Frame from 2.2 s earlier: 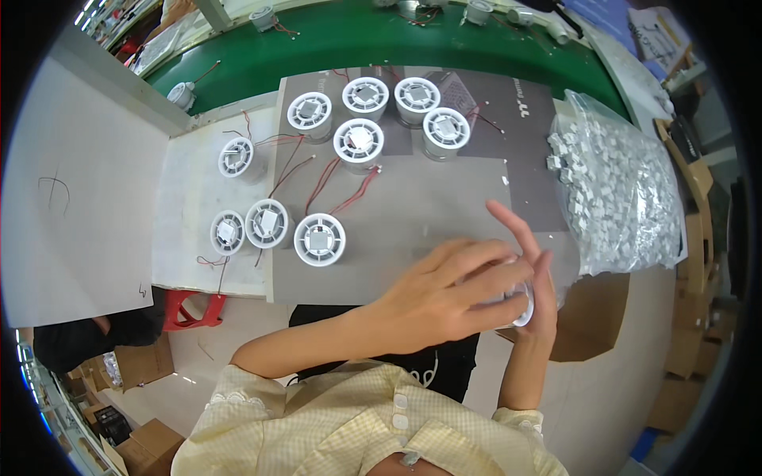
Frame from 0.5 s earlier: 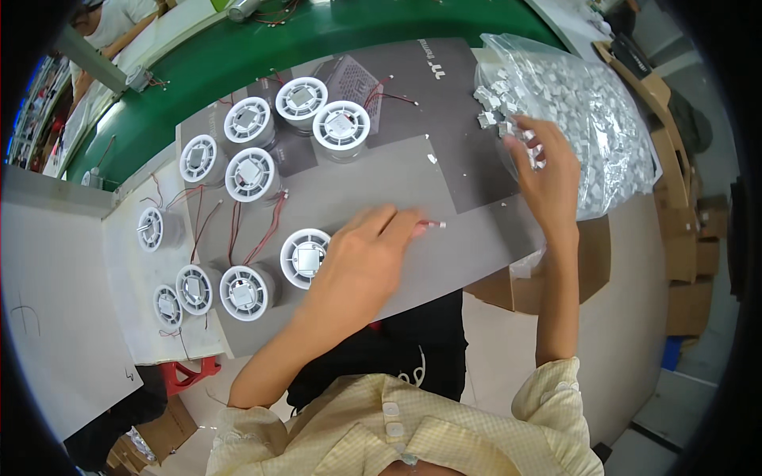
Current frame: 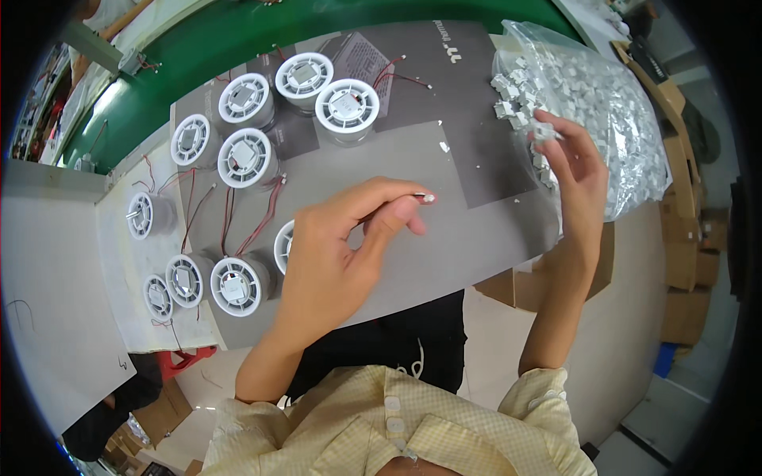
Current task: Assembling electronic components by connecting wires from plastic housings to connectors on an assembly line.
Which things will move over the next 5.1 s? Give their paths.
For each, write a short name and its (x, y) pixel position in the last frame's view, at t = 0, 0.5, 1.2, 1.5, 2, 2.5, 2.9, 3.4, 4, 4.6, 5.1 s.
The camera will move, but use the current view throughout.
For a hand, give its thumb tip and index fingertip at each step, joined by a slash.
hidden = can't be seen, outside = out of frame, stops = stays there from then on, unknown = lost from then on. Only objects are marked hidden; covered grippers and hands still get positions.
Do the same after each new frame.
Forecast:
white round housing with wires: (293, 248) (294, 247) (290, 251) (290, 254) (291, 258) (291, 260) (297, 255) (301, 258) (349, 270) (343, 273) (110, 133)
small white square connector: (544, 133) (498, 185) (486, 194) (464, 198) (457, 211) (454, 222) (454, 244) (424, 251) (397, 271) (400, 262) (127, 118)
left hand: (410, 204)/(419, 197) (430, 213)/(432, 194) (422, 213)/(421, 201) (425, 217)/(426, 201) (418, 216)/(419, 208) (421, 234)/(418, 220) (429, 253)/(421, 207) (397, 269)/(403, 219) (370, 298)/(357, 230) (385, 293)/(352, 215) (135, 125)/(111, 131)
right hand: (545, 140)/(544, 122) (505, 178)/(490, 157) (471, 209)/(475, 168) (462, 215)/(466, 163) (447, 226)/(453, 191) (445, 242)/(451, 202) (448, 262)/(448, 223) (439, 262)/(427, 235) (401, 285)/(402, 257) (405, 279)/(402, 235) (448, 200)/(456, 120)

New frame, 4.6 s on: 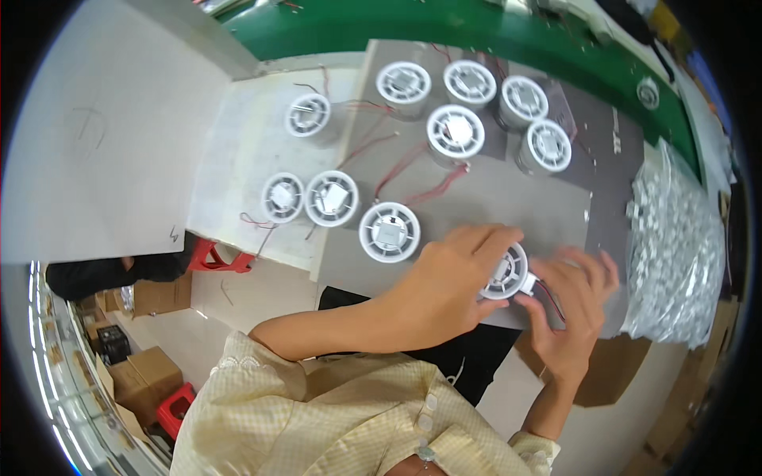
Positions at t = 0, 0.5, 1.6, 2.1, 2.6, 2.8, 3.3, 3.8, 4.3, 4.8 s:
white round housing with wires: (501, 270) (281, 22) hidden (258, 25) stops
small white square connector: (529, 283) (298, 24) hidden hidden hidden hidden hidden hidden hidden hidden
white round housing with wires: hidden outside outside (511, 253) (493, 251) stops
white round housing with wires: hidden outside outside outside outside outside outside outside (248, 122) (246, 123)
left hand: (500, 302)/(518, 228) (305, 35)/(273, 27) outside (529, 259)/(504, 219) (524, 226)/(523, 204) outside outside outside (236, 100)/(236, 94) outside
right hand: (520, 299)/(541, 263) (582, 255)/(617, 202) (547, 279)/(648, 232) (545, 296)/(551, 293) (550, 267)/(552, 260) (549, 268)/(551, 261) (546, 279)/(550, 264) (545, 268)/(552, 255) (548, 259)/(553, 246) (534, 268)/(545, 253)

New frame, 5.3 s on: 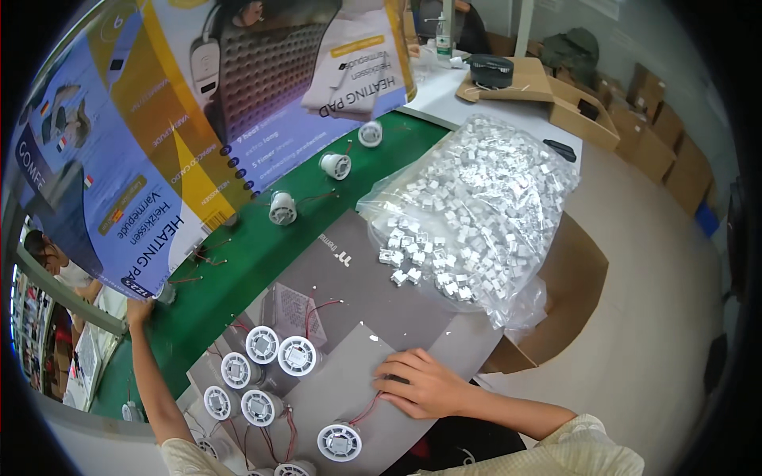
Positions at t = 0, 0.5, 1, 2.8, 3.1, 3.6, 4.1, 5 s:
white round housing with wires: (143, 303) (85, 326) outside outside outside stops
white round housing with wires: (166, 293) (166, 293) (166, 293) (166, 293) (166, 293) (149, 313) (108, 411) hidden
left hand: (149, 301)/(140, 291) (91, 322)/(77, 314) outside outside outside (146, 297)/(148, 311) (97, 380)/(104, 372) (127, 319)/(123, 334)
right hand: (387, 398)/(381, 387) (382, 393)/(365, 382) outside (323, 444)/(295, 412) (331, 431)/(306, 400) (412, 352)/(398, 325) (435, 343)/(424, 314) (437, 368)/(423, 350)

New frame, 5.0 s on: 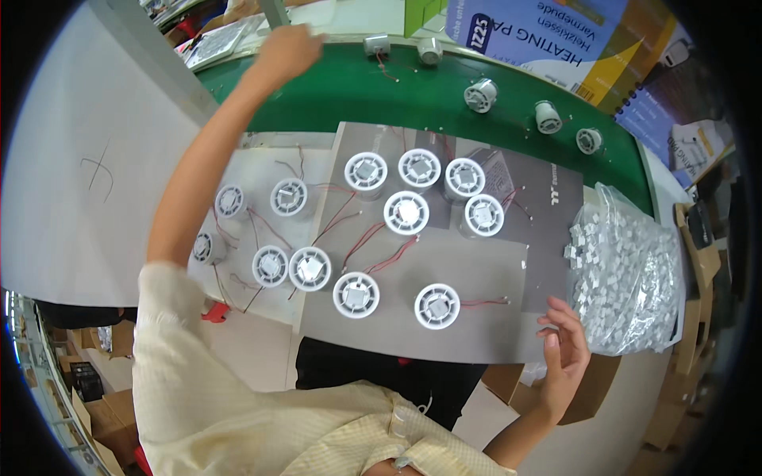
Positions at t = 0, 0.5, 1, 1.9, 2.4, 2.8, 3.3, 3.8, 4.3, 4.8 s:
white round housing with wires: (376, 45) (340, 48) (272, 60) (241, 242) stops
white round housing with wires: (430, 50) (430, 50) (430, 50) (430, 50) (400, 50) (351, 56) (241, 171) (258, 174) stops
white round housing with wires: (480, 95) (480, 95) (480, 95) (480, 95) (480, 95) (480, 95) (480, 95) (480, 95) (414, 85) (320, 108)
small white square connector: hidden hidden hidden hidden hidden hidden hidden hidden (568, 248) (574, 275)
left hand: (325, 38)/(300, 45) (396, 49)/(392, 38) (273, 47)/(274, 44) (263, 165)/(261, 159) (404, 68)/(394, 43) (347, 77)/(353, 37) (239, 178)/(262, 143) (330, 131)/(338, 107) (404, 110)/(425, 98) (296, 62)/(309, 48)
right hand: (550, 333)/(550, 312) (555, 334)/(560, 320) (548, 356)/(552, 334) (511, 378)/(511, 358) (550, 365)/(550, 353) (549, 355)/(546, 342) (530, 367)/(531, 348) (584, 269)/(592, 257) (570, 256)/(578, 244) (577, 278)/(581, 261)

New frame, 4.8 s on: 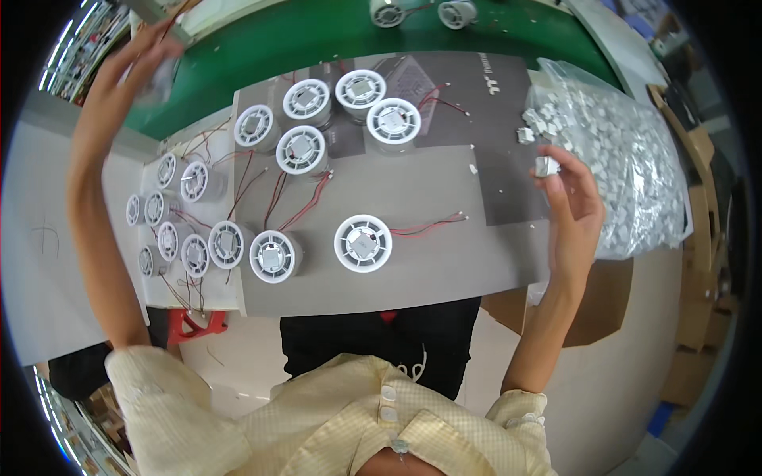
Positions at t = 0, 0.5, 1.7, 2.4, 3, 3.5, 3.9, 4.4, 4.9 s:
white round housing with wires: (155, 79) (459, 267) (481, 265) (476, 256) (425, 197) (434, 202) (438, 202) stops
small white square connector: (547, 167) (512, 283) (512, 278) (567, 261) (561, 237) (571, 223) (562, 221) (563, 220) (565, 208)
left hand: (156, 51)/(172, 33) (490, 241)/(486, 262) (482, 236)/(476, 228) (493, 262)/(487, 203) (495, 200)/(498, 188) (539, 197)/(536, 194) (549, 207)/(549, 198) (550, 207)/(551, 195) (544, 208)/(546, 171)
right hand: (550, 169)/(550, 149) (516, 278)/(499, 264) (477, 265)/(490, 250) (563, 268)/(568, 225) (562, 249)/(565, 212) (569, 232)/(577, 204) (568, 226)/(569, 199) (577, 224)/(572, 197) (561, 218)/(575, 197)

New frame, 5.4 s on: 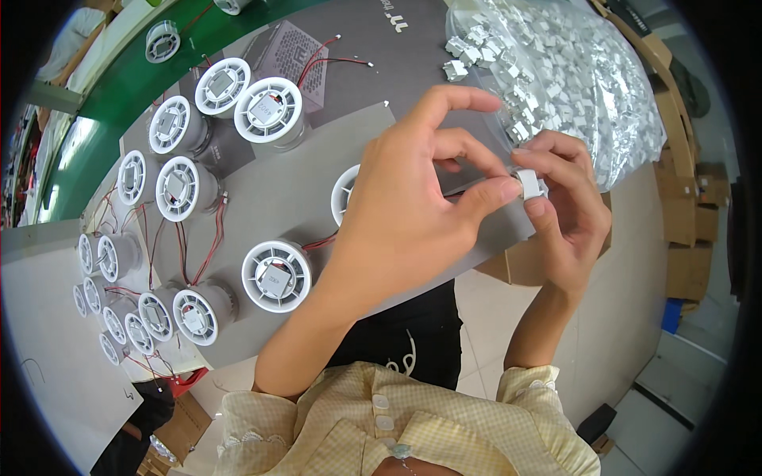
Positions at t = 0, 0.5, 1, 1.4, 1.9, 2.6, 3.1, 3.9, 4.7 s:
white round housing with wires: (355, 196) (367, 206) (403, 208) (389, 219) (389, 219) (389, 219) (417, 227) (424, 236) (450, 299)
small white square connector: (530, 184) (511, 194) (459, 223) (497, 217) (495, 214) (464, 221) (441, 227) (451, 237) (505, 287)
left hand: (513, 193)/(497, 119) (462, 199)/(462, 189) (399, 253)/(424, 191) (444, 241)/(475, 199) (487, 232)/(491, 204) (451, 246)/(465, 225) (413, 244)/(437, 193) (415, 263)/(439, 188) (459, 326)/(472, 225)
right hand: (527, 203)/(523, 157) (507, 215)/(516, 173) (480, 233)/(476, 201) (497, 236)/(507, 206) (509, 222)/(514, 203) (515, 232)/(519, 225) (460, 238)/(463, 202) (438, 253)/(449, 217) (489, 301)/(513, 261)

